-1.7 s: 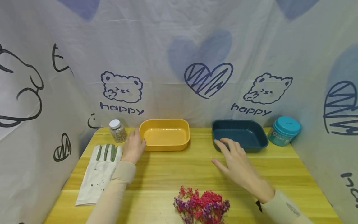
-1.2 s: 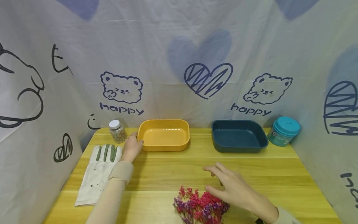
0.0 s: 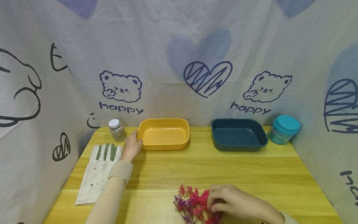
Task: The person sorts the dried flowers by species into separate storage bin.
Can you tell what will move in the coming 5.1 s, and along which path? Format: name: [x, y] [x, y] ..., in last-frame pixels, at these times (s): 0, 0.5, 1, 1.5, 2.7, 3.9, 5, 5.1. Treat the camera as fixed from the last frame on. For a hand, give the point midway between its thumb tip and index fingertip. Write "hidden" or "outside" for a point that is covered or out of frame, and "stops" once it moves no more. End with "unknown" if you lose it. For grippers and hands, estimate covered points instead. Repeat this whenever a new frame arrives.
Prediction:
purple dried flower sprig: [215, 212] [218, 201] [207, 171] [191, 147] [162, 130] [152, 132] stops
right hand: [206, 204] [213, 188] [203, 160] [192, 135] [164, 120] [150, 127] [155, 144] [156, 149]

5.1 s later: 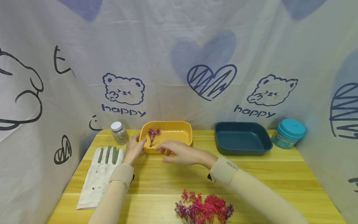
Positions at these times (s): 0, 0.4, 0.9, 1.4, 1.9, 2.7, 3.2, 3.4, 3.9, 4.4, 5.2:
long purple dried flower sprig: [185, 212] [185, 212] [185, 212] [184, 213] [184, 212] [185, 209] [188, 203] [191, 199] [192, 197] [193, 197] [193, 193]
red dried flower sprig: [191, 199] [191, 199] hidden hidden hidden hidden [182, 206] [185, 205] [186, 205] [187, 205] [187, 196]
right hand: [159, 153] [163, 171] [173, 205] [177, 211] [179, 211] [180, 198] [184, 187] [186, 185] [189, 182] [189, 179] [192, 182]

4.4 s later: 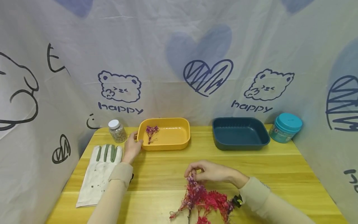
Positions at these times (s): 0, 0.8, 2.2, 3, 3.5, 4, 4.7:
long purple dried flower sprig: [192, 193] [192, 189] [190, 167] [172, 131] [169, 134] [167, 134] [162, 135]
red dried flower sprig: [186, 200] [185, 191] [179, 198] stops
right hand: [188, 175] [190, 178] [187, 153] [176, 119] [168, 123] [167, 122] [165, 124]

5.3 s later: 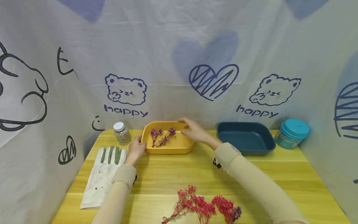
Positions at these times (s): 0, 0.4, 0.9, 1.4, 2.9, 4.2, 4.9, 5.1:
short purple dried flower sprig: [237, 213] [237, 213] [237, 213] [237, 213] [248, 218] [247, 205] [236, 190] [230, 179]
red dried flower sprig: [224, 207] [224, 207] [224, 207] [224, 207] [229, 209] [234, 205] [224, 196] [226, 195]
right hand: [178, 125] [192, 133] [214, 150] [225, 175] [246, 204] [242, 193] [234, 181] [229, 172]

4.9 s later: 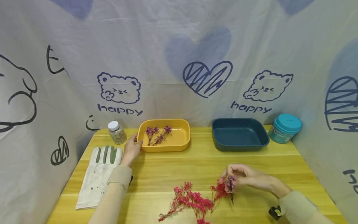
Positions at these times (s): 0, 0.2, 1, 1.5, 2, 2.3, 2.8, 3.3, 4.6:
short purple dried flower sprig: [231, 185] [225, 175] [199, 134] [185, 127] [180, 130] [179, 130] [177, 138] stops
left hand: [141, 135] [141, 136] [141, 135] [141, 135] [140, 135] [141, 135] [140, 135] [140, 134] [177, 155]
right hand: [229, 176] [224, 168] [194, 131] [181, 124] [177, 127] [176, 129] [176, 129] [176, 124] [249, 117]

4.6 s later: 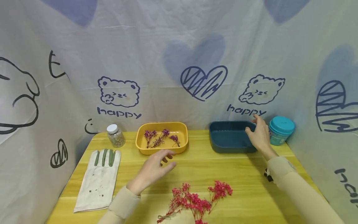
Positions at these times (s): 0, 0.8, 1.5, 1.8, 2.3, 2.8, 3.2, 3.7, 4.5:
red dried flower sprig: [177, 200] [177, 200] [182, 195] [181, 195] [179, 192] [179, 190] [175, 179] [182, 165] [198, 137]
dark teal storage bin: [237, 136] [237, 137] [231, 136] stops
left hand: [175, 156] [182, 190] [178, 192] [177, 190] [176, 185] [174, 187] [173, 179] [178, 166] [198, 137]
right hand: [245, 120] [255, 136] [249, 137] [248, 137] stops

